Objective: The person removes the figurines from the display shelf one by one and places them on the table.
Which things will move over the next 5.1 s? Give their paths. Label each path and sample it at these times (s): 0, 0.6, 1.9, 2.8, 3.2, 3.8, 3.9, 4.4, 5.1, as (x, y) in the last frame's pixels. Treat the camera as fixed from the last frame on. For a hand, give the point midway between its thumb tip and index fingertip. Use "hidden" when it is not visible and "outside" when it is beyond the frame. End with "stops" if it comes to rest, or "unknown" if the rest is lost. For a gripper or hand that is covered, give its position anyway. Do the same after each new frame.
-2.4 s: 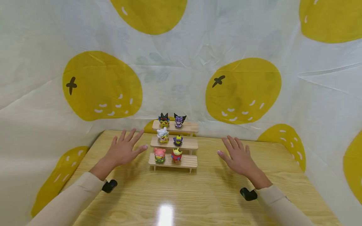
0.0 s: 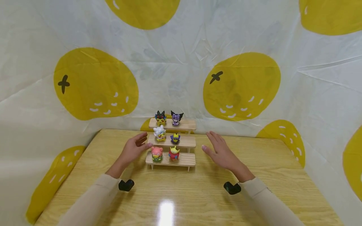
right hand: (209, 140) (205, 135) (195, 122) (184, 117) (181, 115) (177, 116) (177, 116) (178, 116) (182, 116)

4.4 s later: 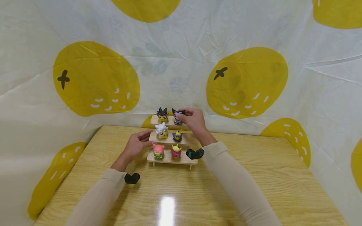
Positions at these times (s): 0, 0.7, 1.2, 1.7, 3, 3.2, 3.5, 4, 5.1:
purple figurine with black pointed ears: (179, 116) (182, 117) (185, 117) (189, 118) (198, 118) (199, 118) (202, 118) (205, 119) (211, 120)
right hand: (180, 113) (184, 114) (188, 114) (191, 114) (202, 115) (203, 115) (206, 115) (209, 116) (215, 117)

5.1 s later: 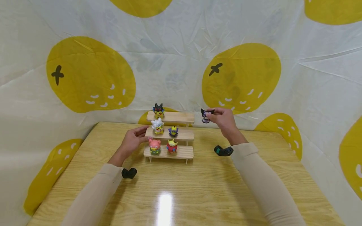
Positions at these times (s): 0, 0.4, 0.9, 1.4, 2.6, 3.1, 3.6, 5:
purple figurine with black pointed ears: (206, 116) (208, 117) (211, 119) (213, 120) (218, 125) (222, 126) (224, 128) (226, 130)
right hand: (211, 112) (212, 113) (215, 115) (217, 118) (223, 121) (226, 123) (228, 125) (230, 127)

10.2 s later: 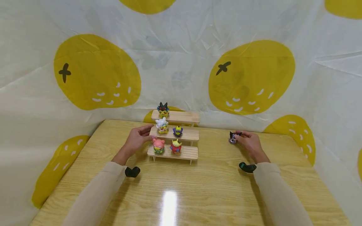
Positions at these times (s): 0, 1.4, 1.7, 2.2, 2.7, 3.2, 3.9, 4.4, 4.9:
right hand: (239, 134) (244, 125) (240, 125) (234, 125) (228, 123) (221, 122) (212, 120) (205, 118) (201, 115)

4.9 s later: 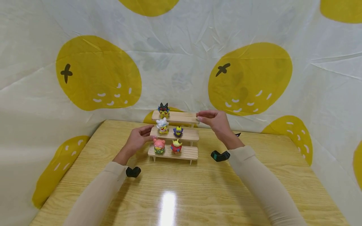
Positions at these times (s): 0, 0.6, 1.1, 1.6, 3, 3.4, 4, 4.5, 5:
right hand: (201, 116) (192, 113) (182, 112) (175, 108) (165, 109) (166, 108) (168, 108) (170, 108) (172, 108)

